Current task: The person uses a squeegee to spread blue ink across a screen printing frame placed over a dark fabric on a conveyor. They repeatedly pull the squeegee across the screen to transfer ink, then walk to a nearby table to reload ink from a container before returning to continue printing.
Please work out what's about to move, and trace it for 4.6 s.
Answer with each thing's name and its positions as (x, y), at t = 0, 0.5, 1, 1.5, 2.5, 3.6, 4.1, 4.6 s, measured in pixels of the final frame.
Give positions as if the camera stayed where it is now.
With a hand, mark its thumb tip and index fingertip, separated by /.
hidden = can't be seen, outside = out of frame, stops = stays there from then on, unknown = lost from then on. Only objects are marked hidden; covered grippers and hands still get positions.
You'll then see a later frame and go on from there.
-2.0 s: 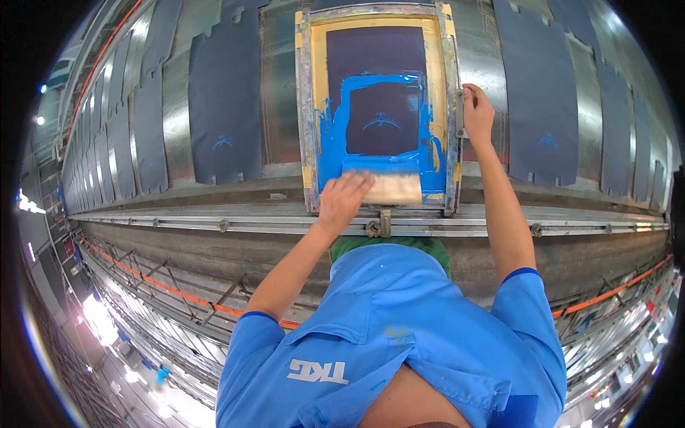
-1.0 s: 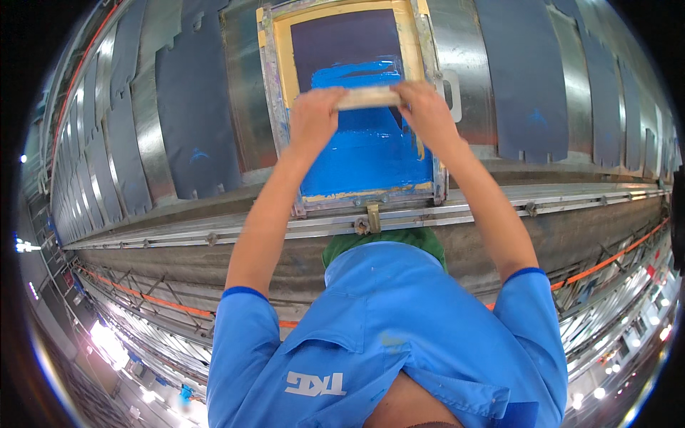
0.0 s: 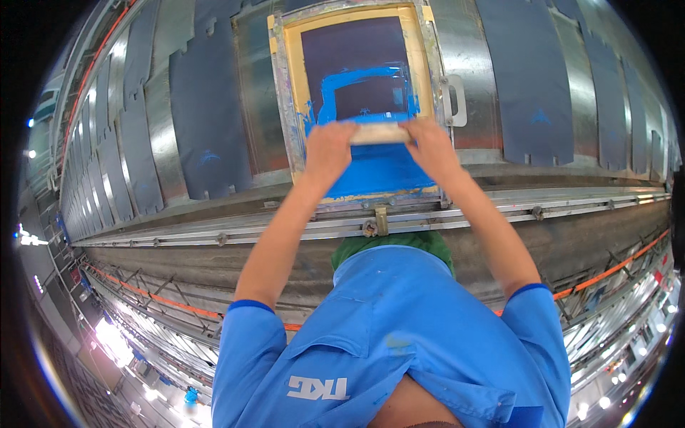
wooden squeegee: (378, 134) (380, 167) (283, 187) (242, 207) (230, 185) (225, 135) (235, 187) (221, 203)
screen printing frame with blue ink: (363, 104) (360, 100) (260, 125) (223, 136) (209, 146) (209, 146) (209, 146) (202, 142)
left hand: (344, 139)/(356, 127) (352, 180)/(364, 161) (268, 208)/(268, 187) (230, 220)/(228, 205) (213, 190)/(217, 179) (208, 145)/(214, 133) (220, 197)/(223, 185) (214, 215)/(210, 199)
right hand: (409, 139)/(402, 125) (448, 73)/(449, 67) (337, 73)/(339, 67) (284, 92)/(289, 87) (251, 190)/(240, 177) (245, 137)/(238, 126) (264, 138)/(273, 120) (254, 91)/(260, 86)

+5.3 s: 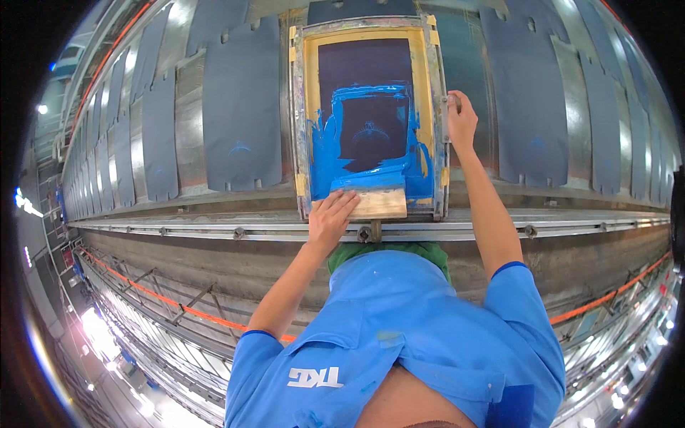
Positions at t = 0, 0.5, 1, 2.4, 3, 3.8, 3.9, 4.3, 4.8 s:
wooden squeegee: (371, 203) (379, 113) (378, 155) (378, 176) (362, 190) (255, 205) (255, 189) (253, 134) (250, 135)
screen printing frame with blue ink: (369, 116) (369, 114) (369, 114) (369, 114) (352, 113) (254, 131) stops
left hand: (346, 215)/(357, 197) (348, 120)/(360, 108) (346, 160)/(360, 147) (350, 181)/(360, 169) (333, 200)/(342, 181) (239, 212)/(243, 198) (238, 197)/(242, 184) (234, 142)/(241, 132) (230, 146)/(237, 137)
right hand: (451, 99)/(451, 95) (402, 122)/(404, 103) (403, 166)/(399, 147) (405, 185)/(404, 166) (438, 81)/(438, 79) (322, 101)/(326, 97) (319, 103)/(325, 98) (270, 143)/(268, 128) (271, 145)/(266, 131)

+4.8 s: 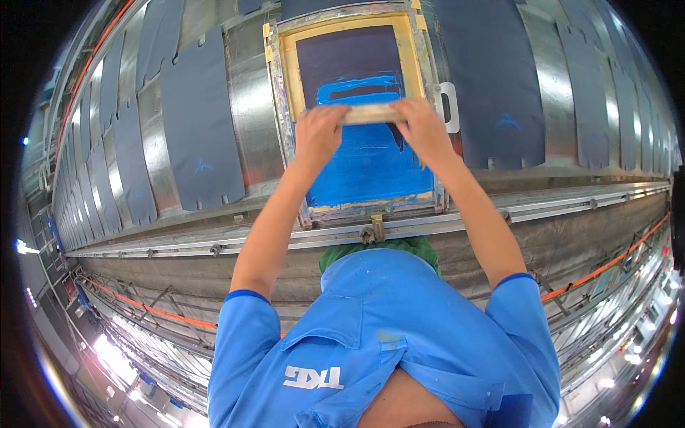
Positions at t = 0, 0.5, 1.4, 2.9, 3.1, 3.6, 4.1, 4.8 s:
wooden squeegee: (370, 113) (372, 165) (374, 168) (231, 184) (218, 143) (228, 188) (230, 188) (232, 174)
left hand: (336, 125)/(348, 115) (341, 170)/(353, 155) (347, 180)/(358, 162) (216, 198)/(217, 183) (203, 155)/(207, 145) (210, 192)/(214, 182) (212, 192)/(216, 181) (212, 179)/(218, 169)
right hand: (399, 126)/(394, 110) (401, 171)/(395, 153) (440, 105)/(449, 90) (281, 113)/(288, 101) (235, 144)/(233, 124) (248, 193)/(239, 178) (252, 195)/(243, 179) (251, 179)/(245, 166)

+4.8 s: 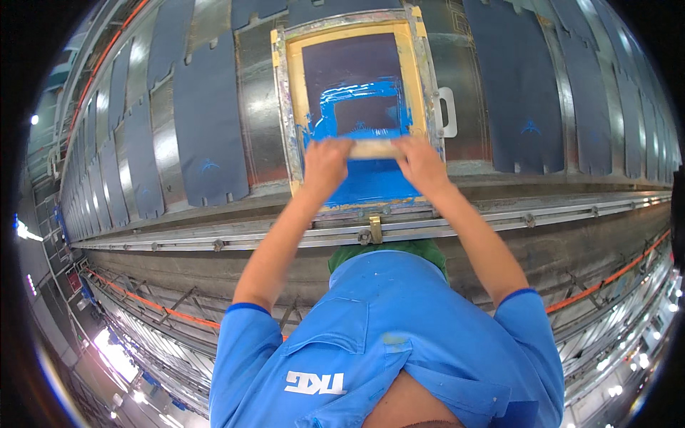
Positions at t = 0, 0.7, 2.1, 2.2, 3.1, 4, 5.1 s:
wooden squeegee: (374, 149) (374, 187) (231, 146) (228, 136) (237, 178) (238, 161) (185, 216)
screen printing frame with blue ink: (359, 112) (360, 109) (234, 140) (234, 140) (234, 140) (234, 140) (176, 162)
left hand: (340, 152)/(352, 141) (348, 201)/(358, 181) (214, 159)/(217, 147) (211, 150)/(216, 139) (220, 184)/(225, 172) (217, 168)/(224, 159) (180, 228)/(177, 215)
right hand: (398, 157)/(394, 142) (444, 71)/(442, 67) (243, 141)/(244, 123) (244, 144)/(241, 129) (258, 184)/(250, 171) (259, 165)/(252, 154) (203, 130)/(208, 124)

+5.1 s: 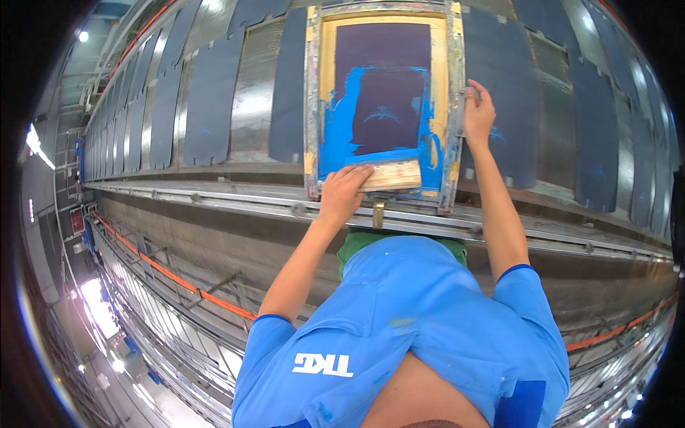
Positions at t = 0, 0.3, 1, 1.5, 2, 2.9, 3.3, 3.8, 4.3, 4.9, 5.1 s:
wooden squeegee: (386, 177) (333, 173) (333, 111) (331, 154) (337, 128) (334, 152) (333, 163) (271, 167) (222, 171) (224, 117) (225, 119)
screen printing frame with blue ink: (383, 103) (333, 102) (327, 102) (327, 102) (327, 102) (327, 102) (341, 106) (280, 105) (232, 114) (220, 115) (220, 115)
left hand: (360, 191)/(373, 170) (309, 188)/(318, 169) (307, 117)/(316, 105) (301, 155)/(313, 144) (307, 132)/(320, 120) (306, 152)/(319, 142) (307, 169)/(319, 156) (255, 180)/(258, 163) (210, 179)/(213, 167) (210, 124)/(214, 117) (211, 125)/(216, 117)
right hand: (471, 91)/(471, 88) (415, 88)/(416, 85) (375, 96)/(382, 81) (357, 167)/(351, 148) (360, 140)/(357, 124) (358, 164)/(355, 148) (414, 93)/(423, 88) (340, 74)/(346, 73) (273, 89)/(279, 86) (229, 114)/(234, 99) (236, 126)/(235, 115)

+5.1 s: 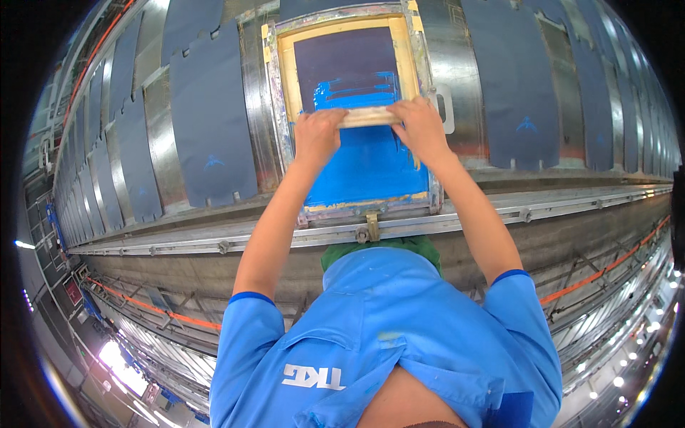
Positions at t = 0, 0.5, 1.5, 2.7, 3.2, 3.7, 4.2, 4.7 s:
wooden squeegee: (367, 117) (367, 106) (374, 162) (238, 214) (232, 215) (213, 225) stops
screen printing frame with blue ink: (354, 110) (354, 110) (354, 110) (210, 149) (209, 141) (228, 132) (238, 126) (234, 128)
left hand: (333, 125)/(345, 114) (331, 120)/(344, 109) (339, 168)/(352, 157) (229, 226)/(230, 209) (212, 231)/(215, 211) (198, 231)/(200, 215) stops
right hand: (395, 127)/(390, 111) (398, 121)/(392, 104) (401, 169)/(396, 154) (296, 101)/(301, 96) (261, 111)/(263, 106) (251, 119)/(256, 109) stops

